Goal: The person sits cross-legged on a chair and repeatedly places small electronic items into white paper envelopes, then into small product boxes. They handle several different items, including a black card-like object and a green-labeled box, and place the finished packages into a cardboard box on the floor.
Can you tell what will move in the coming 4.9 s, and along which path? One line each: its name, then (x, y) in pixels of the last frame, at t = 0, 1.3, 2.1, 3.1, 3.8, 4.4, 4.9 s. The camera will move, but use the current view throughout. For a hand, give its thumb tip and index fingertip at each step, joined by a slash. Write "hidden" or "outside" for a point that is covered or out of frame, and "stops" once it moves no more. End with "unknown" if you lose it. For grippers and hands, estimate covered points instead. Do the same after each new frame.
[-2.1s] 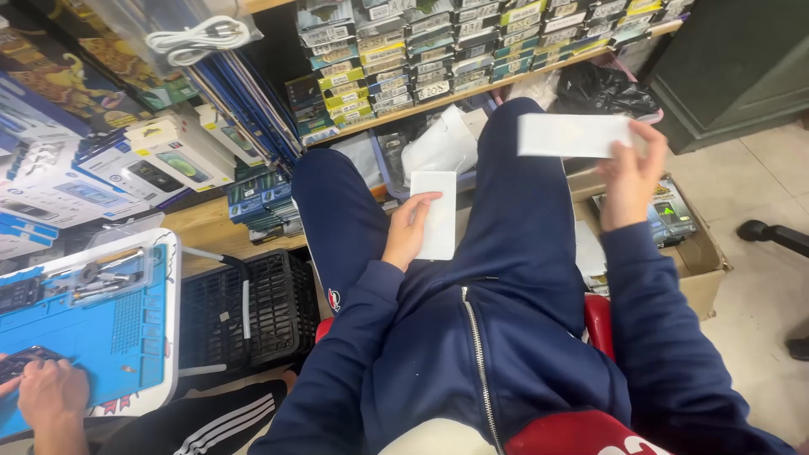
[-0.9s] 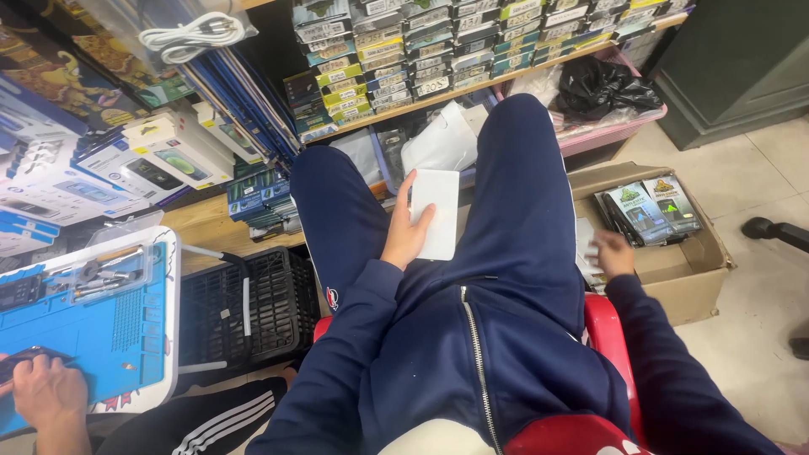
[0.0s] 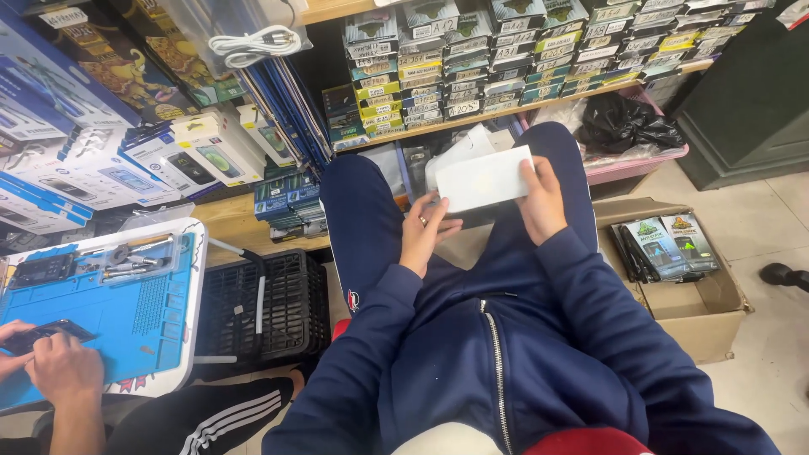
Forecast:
white paper envelope: (484, 179) (451, 241) (473, 230) (460, 234) (456, 233) (456, 236) (464, 240)
black screen protector with gold logo: hidden (442, 203) (495, 167) (483, 180) (478, 176) (478, 175) (492, 191)
left hand: (446, 200)/(437, 193) (482, 211)/(479, 207) (498, 229)/(489, 243) (473, 210)/(470, 226) (468, 207)/(466, 221) (468, 210)/(467, 223) (482, 218)/(479, 233)
right hand: (525, 162)/(517, 167) (477, 190)/(468, 182) (512, 174)/(507, 176) (503, 179)/(507, 147) (484, 191)/(476, 168) (465, 223)/(449, 200) (510, 171)/(521, 135)

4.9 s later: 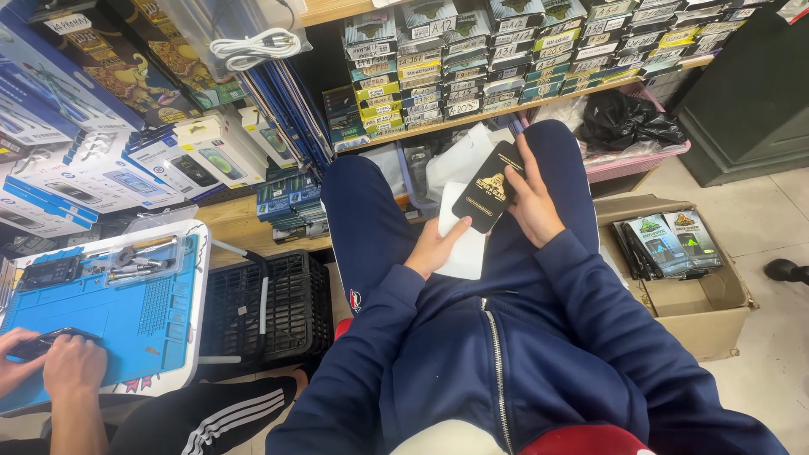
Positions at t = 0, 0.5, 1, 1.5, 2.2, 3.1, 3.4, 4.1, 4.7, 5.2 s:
black screen protector with gold logo: (490, 187) (484, 174) (492, 186) (484, 174) (490, 183) (483, 179) (465, 170) (468, 172) (465, 170) (482, 180)
left hand: (481, 214)/(478, 229) (471, 209)/(472, 220) (481, 215)/(477, 228) (470, 208)/(471, 220) (477, 212)/(473, 226) (472, 208)/(468, 223) (460, 201)/(460, 213) (462, 199)/(460, 215) (461, 195)/(460, 211) (471, 208)/(468, 222)
right hand: (508, 167)/(519, 131) (463, 223)/(445, 206) (501, 170)/(507, 134) (463, 226)/(446, 206) (491, 177)/(493, 140) (495, 178)/(493, 146) (459, 219)/(443, 200) (482, 184)/(474, 158) (487, 185)/(472, 178) (477, 192)/(472, 159)

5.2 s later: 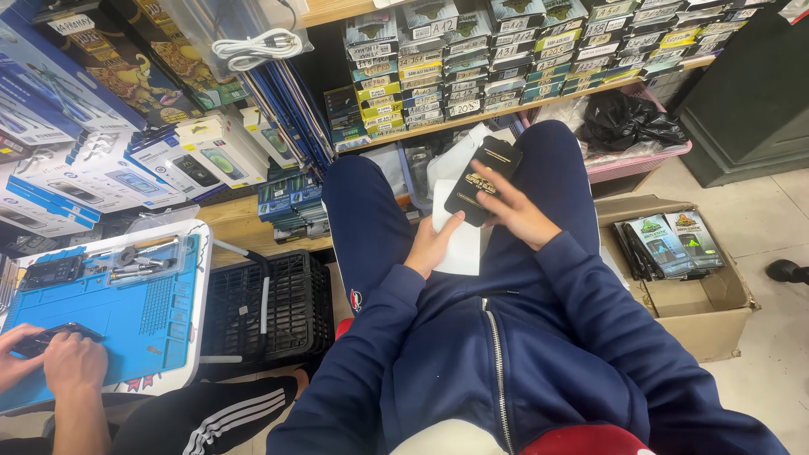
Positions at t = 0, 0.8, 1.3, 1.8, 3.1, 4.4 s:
black screen protector with gold logo: (483, 181) (490, 186) (487, 178) (492, 186) (489, 175) (503, 158)
right hand: (477, 193)/(473, 159) (493, 176)/(495, 141) (468, 205)/(450, 202) (498, 173)/(494, 142) (485, 181)/(479, 178) (500, 174)/(497, 165)

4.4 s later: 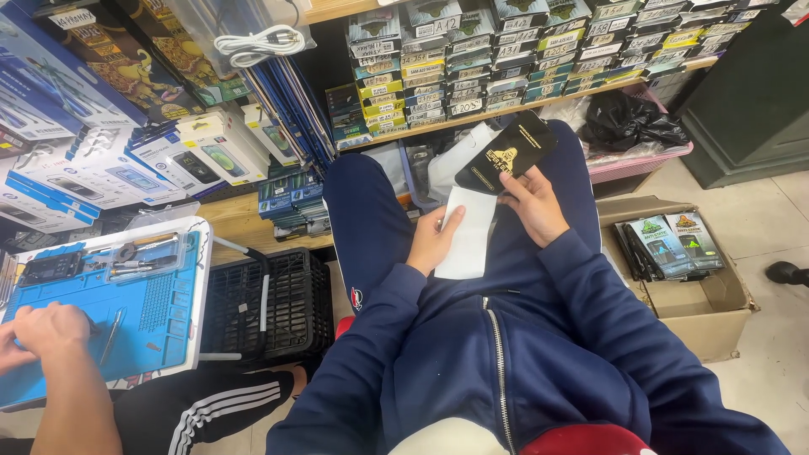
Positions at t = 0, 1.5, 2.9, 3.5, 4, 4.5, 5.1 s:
white paper envelope: (466, 234) (469, 234) (465, 234) (463, 234) (468, 229) (496, 224) (503, 225)
black screen protector with gold logo: (504, 157) (493, 166) (479, 180) hidden hidden hidden hidden
stack of white envelopes: hidden hidden hidden hidden hidden (610, 226) (598, 257)
left hand: (466, 207)/(465, 207) (470, 212)/(469, 206) (464, 209)/(465, 205) (463, 209)/(464, 205) (463, 205)/(463, 203) (491, 204)/(489, 215) (500, 210)/(498, 222)
right hand: (502, 173)/(499, 164) (489, 186)/(482, 181) (490, 187)/(488, 172) (484, 194)/(485, 193) (495, 177)/(495, 174) (646, 216)/(640, 221) (612, 253)/(624, 260)

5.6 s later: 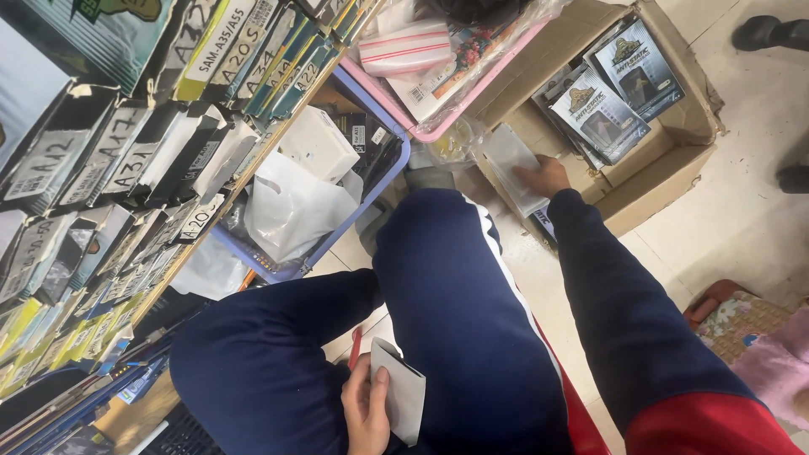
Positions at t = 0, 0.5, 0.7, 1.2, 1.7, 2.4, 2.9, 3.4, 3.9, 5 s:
white paper envelope: (399, 392) (387, 384) (381, 390) hidden hidden hidden hidden hidden hidden hidden
stack of white envelopes: (516, 171) (592, 168) (599, 228) outside outside outside outside outside outside outside
green-labeled product box: (545, 224) (545, 224) (545, 224) (545, 224) (545, 224) (547, 217) (535, 251) outside outside outside
left hand: (382, 370)/(391, 371) (370, 378)/(373, 352) (361, 385)/(355, 356) outside outside outside/(379, 447) outside outside outside outside
right hand: (514, 167)/(526, 160) (596, 182)/(598, 156) (613, 264)/(607, 218) outside (565, 219)/(561, 214) (571, 231)/(589, 229) (587, 260)/(580, 256) outside outside outside

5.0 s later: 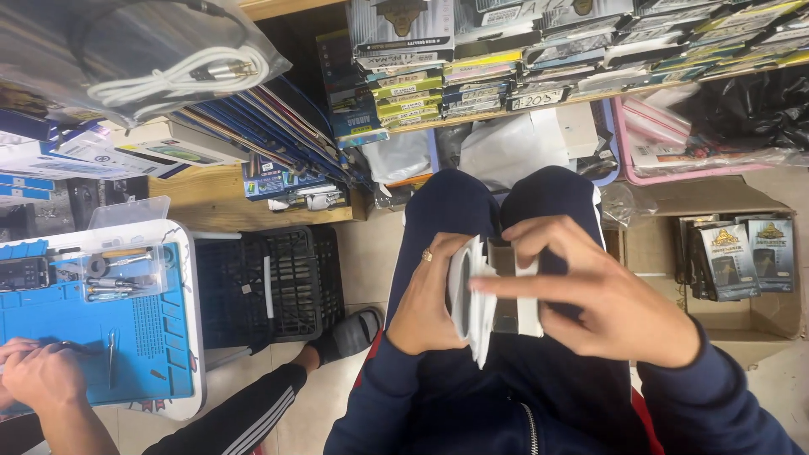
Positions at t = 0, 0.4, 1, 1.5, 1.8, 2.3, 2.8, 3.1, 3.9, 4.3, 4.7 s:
stack of white envelopes: (471, 300) (382, 265) (421, 246) (428, 242) (459, 242) (523, 257) hidden hidden hidden hidden hidden
green-labeled product box: (512, 288) (512, 271) (512, 290) (503, 298) (510, 296) (536, 268) (520, 248) (506, 236) (491, 234) (494, 232) (502, 231)
left hand: (494, 312)/(474, 241) (418, 279)/(398, 219) (449, 260)/(386, 178) (461, 234)/(403, 167) (511, 254)/(445, 186) (543, 321)/(505, 225) (518, 294)/(478, 218) (487, 268)/(471, 217) (489, 263)/(467, 215) (486, 265)/(452, 212) (450, 255)/(420, 179)
right hand: (546, 296)/(480, 287) (512, 313)/(507, 279) (489, 342)/(516, 247) (483, 353)/(503, 253) (491, 339)/(508, 239) (517, 310)/(554, 214) (620, 244)/(575, 189) (563, 227)/(558, 190) (535, 235)/(524, 198) (520, 257)/(529, 207) (548, 223)/(543, 206)

